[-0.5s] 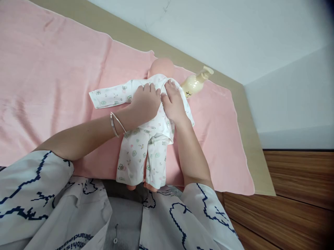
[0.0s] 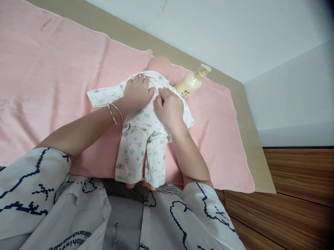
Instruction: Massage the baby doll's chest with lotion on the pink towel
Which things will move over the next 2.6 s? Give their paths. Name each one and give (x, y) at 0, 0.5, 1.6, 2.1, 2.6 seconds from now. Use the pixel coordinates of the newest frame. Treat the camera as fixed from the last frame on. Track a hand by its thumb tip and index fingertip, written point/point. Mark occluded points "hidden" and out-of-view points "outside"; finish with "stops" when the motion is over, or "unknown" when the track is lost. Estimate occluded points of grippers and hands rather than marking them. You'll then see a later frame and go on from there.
left hand: (153, 86)/(149, 78) (152, 85)/(150, 79) (150, 85)/(151, 78) (184, 109)/(185, 101) (207, 30)/(199, 53)
right hand: (158, 96)/(153, 90) (158, 90)/(159, 78) (156, 92)/(152, 83) (226, 76)/(230, 49) (194, 76)/(205, 55)

